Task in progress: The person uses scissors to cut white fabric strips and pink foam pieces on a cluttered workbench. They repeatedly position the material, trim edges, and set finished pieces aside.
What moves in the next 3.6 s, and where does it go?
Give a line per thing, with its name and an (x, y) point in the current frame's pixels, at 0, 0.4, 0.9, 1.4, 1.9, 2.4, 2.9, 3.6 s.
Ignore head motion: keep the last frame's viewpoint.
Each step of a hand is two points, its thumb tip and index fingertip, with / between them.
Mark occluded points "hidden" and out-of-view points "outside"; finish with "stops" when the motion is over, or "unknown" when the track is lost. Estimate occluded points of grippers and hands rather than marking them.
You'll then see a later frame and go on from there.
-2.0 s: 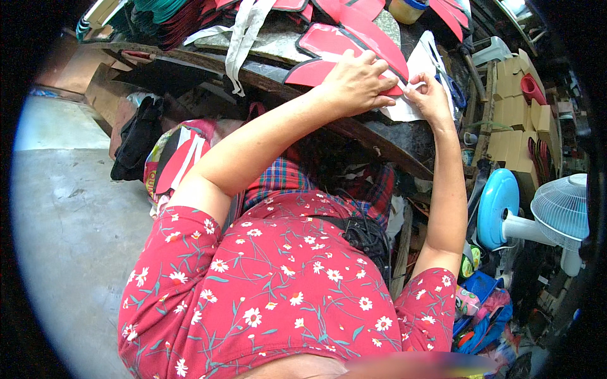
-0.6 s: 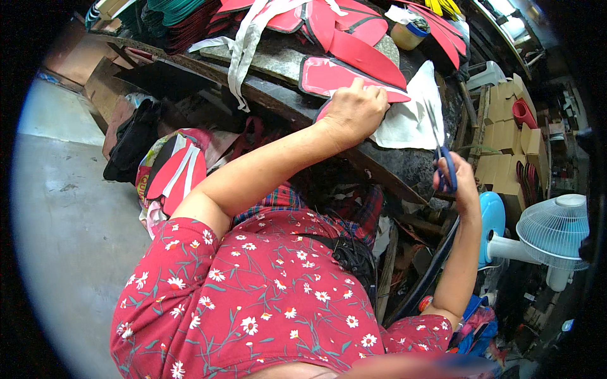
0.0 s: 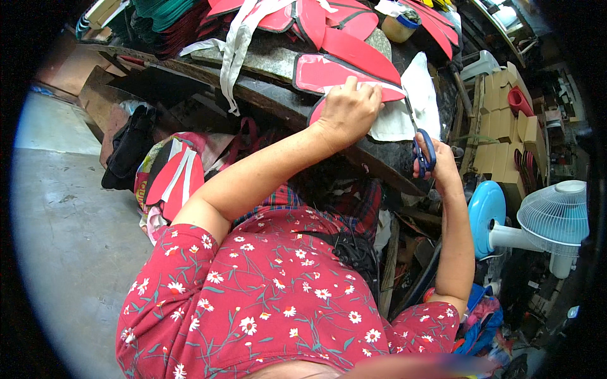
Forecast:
blue-handled scissors: (419, 135) (427, 128) (420, 110) stops
pink three-lobed foam piece: (347, 73) (349, 75) (360, 97) (351, 90) (347, 99) (347, 99) (347, 99) (356, 97)
short white fabric strip: (385, 98) (380, 89) (370, 105) (364, 102) (366, 115) (366, 115) (370, 110) (375, 103)
long white fabric strip: hidden hidden hidden (236, 52) (246, 46) (219, 52) (344, 122) (414, 115)
left hand: (378, 107)/(376, 90) (372, 119)/(373, 98) (364, 114)/(361, 75) (341, 80)/(339, 65) (258, 8)/outside outside (356, 103)/(359, 96) (343, 117)/(336, 91)
right hand: (417, 132)/(416, 150) (422, 125)/(428, 142) (422, 106)/(430, 93) (374, 81)/(376, 57) (345, 70)/(347, 38) (342, 56)/(353, 25) (384, 85)/(404, 45) (402, 77)/(413, 42)

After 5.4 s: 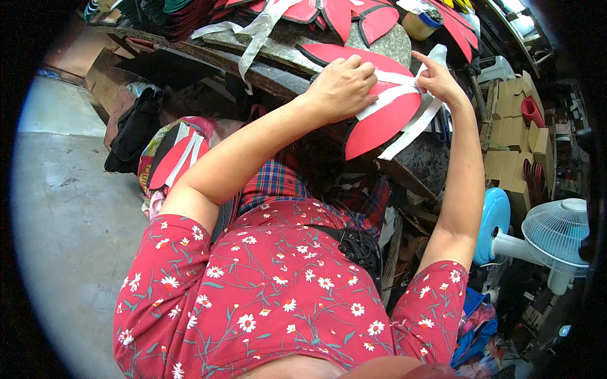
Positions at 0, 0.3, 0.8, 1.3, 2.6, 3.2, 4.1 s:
blue-handled scissors: (443, 117) (443, 117) (440, 110) (446, 109) (445, 131) (451, 128) (437, 125)
pink three-lobed foam piece: (377, 97) (377, 97) (369, 101) (366, 97) stops
short white fabric strip: (385, 99) (388, 94) (367, 107) stops
long white fabric strip: (425, 106) (422, 102) (415, 111) (417, 105) (414, 111) (416, 113) (413, 117)
left hand: (375, 100)/(367, 82) (383, 101)/(378, 79) (403, 110)/(401, 78) (390, 94)/(387, 74) (390, 88)/(379, 76) stops
right hand: (417, 83)/(411, 52) (426, 77)/(432, 42) (448, 127)/(459, 123) (448, 121)/(448, 118) (440, 148)/(456, 141) (444, 142)/(458, 135) (434, 139)/(450, 133)

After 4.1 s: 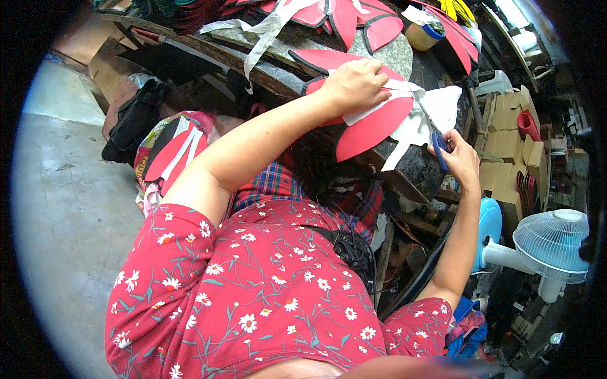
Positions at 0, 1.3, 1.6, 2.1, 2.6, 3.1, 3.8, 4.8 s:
blue-handled scissors: (434, 134) (441, 121) (432, 116) (435, 118) (430, 113) (432, 116) (442, 115) hidden
pink three-lobed foam piece: (364, 100) (366, 118) (208, 144) (190, 158) (175, 157) stops
short white fabric strip: (367, 109) hidden hidden (183, 160) hidden hidden hidden hidden
long white fabric strip: (411, 125) (404, 139) (404, 139) (404, 139) (404, 139) (400, 126) (378, 151) (405, 147)
left hand: (390, 95)/(381, 82) (337, 112)/(361, 102) (183, 105)/(191, 75) (177, 187)/(169, 183) (300, 141)/(302, 129) (396, 155)/(402, 141) (374, 166)/(387, 153) (368, 156)/(376, 151)
right hand: (430, 147)/(446, 143) (438, 124)/(453, 115) (443, 121)/(457, 112) (443, 123)/(455, 115) (434, 130)/(447, 115) (435, 128)/(446, 117) (432, 121)/(446, 103) (412, 144)/(447, 99)

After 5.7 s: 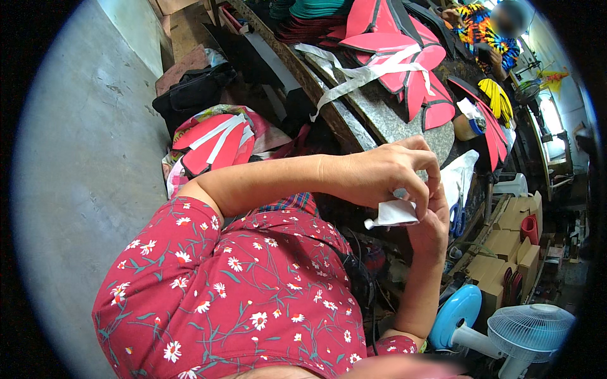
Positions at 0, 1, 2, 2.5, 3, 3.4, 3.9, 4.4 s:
pink and black foam piece: (381, 33) (371, 27) (460, 133) (424, 159) (413, 151) (414, 153) (417, 151) (413, 144)
long white fabric strip: (398, 210) (454, 269) (464, 272) (456, 219) (426, 168) (426, 167) (433, 173) (433, 172)
left hand: (405, 217)/(417, 217) (405, 46)/(393, 19) (483, 85)/(488, 89) (398, 183)/(414, 173) (393, 168)/(419, 138) (393, 172)/(415, 155) (396, 171)/(405, 161) (408, 189)/(417, 170)
right hand: (419, 205)/(424, 184) (462, 251)/(480, 231) (473, 259)/(491, 243) (463, 212)/(473, 197) (423, 161)/(426, 147) (424, 162)/(426, 147) (431, 166)/(435, 159) (429, 164)/(433, 156)

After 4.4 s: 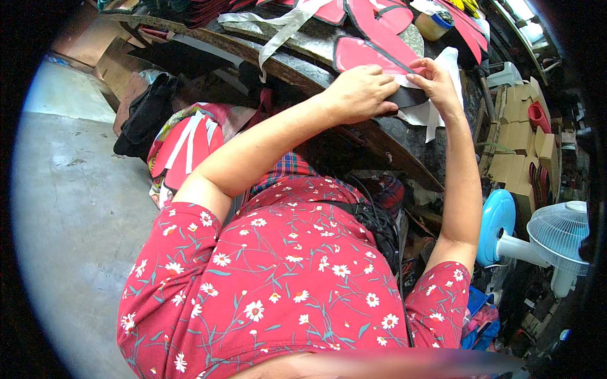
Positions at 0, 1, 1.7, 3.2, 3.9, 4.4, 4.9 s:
blue-handled scissors: hidden hidden hidden (438, 128) (458, 114) stops
pink and black foam piece: (376, 61) (368, 57) (368, 58) (364, 65) (364, 62) (367, 63) (352, 58)
long white fabric strip: (414, 82) (417, 86) (421, 91) (416, 78) (420, 101) (435, 96) (416, 91)
left hand: (392, 110)/(395, 87) (407, 113)/(404, 79) (411, 118)/(415, 86) (408, 98)/(397, 81) (402, 113)/(398, 85) (404, 108)/(402, 83) (415, 68)/(414, 70)
right hand: (406, 76)/(407, 66) (418, 83)/(421, 74) (424, 91)/(433, 73) (432, 124)/(434, 141) (456, 119)/(471, 122) (435, 86)/(437, 81) (410, 106)/(408, 107)

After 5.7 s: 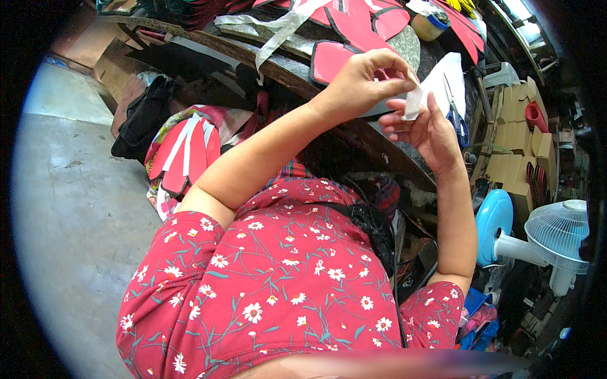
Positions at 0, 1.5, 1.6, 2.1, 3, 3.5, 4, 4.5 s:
pink and black foam piece: (347, 59) (374, 88) (374, 88) (374, 88) (381, 91) stops
long white fabric strip: (414, 99) (369, 66) (370, 66) (373, 68) (393, 81) (400, 82) (406, 85) (410, 84)
left hand: (409, 87)/(410, 82) (369, 101)/(370, 84) (369, 102)/(370, 85) (367, 101)/(370, 82) (383, 101)/(380, 69) (395, 106)/(388, 85) (398, 110)/(399, 87) (399, 107)/(410, 86)
right hand: (428, 92)/(392, 103) (375, 64)/(379, 71) (375, 64)/(381, 71) (379, 64)/(381, 74) (399, 84)/(406, 93) (404, 82)/(410, 90) (413, 80)/(414, 85) (428, 84)/(442, 70)

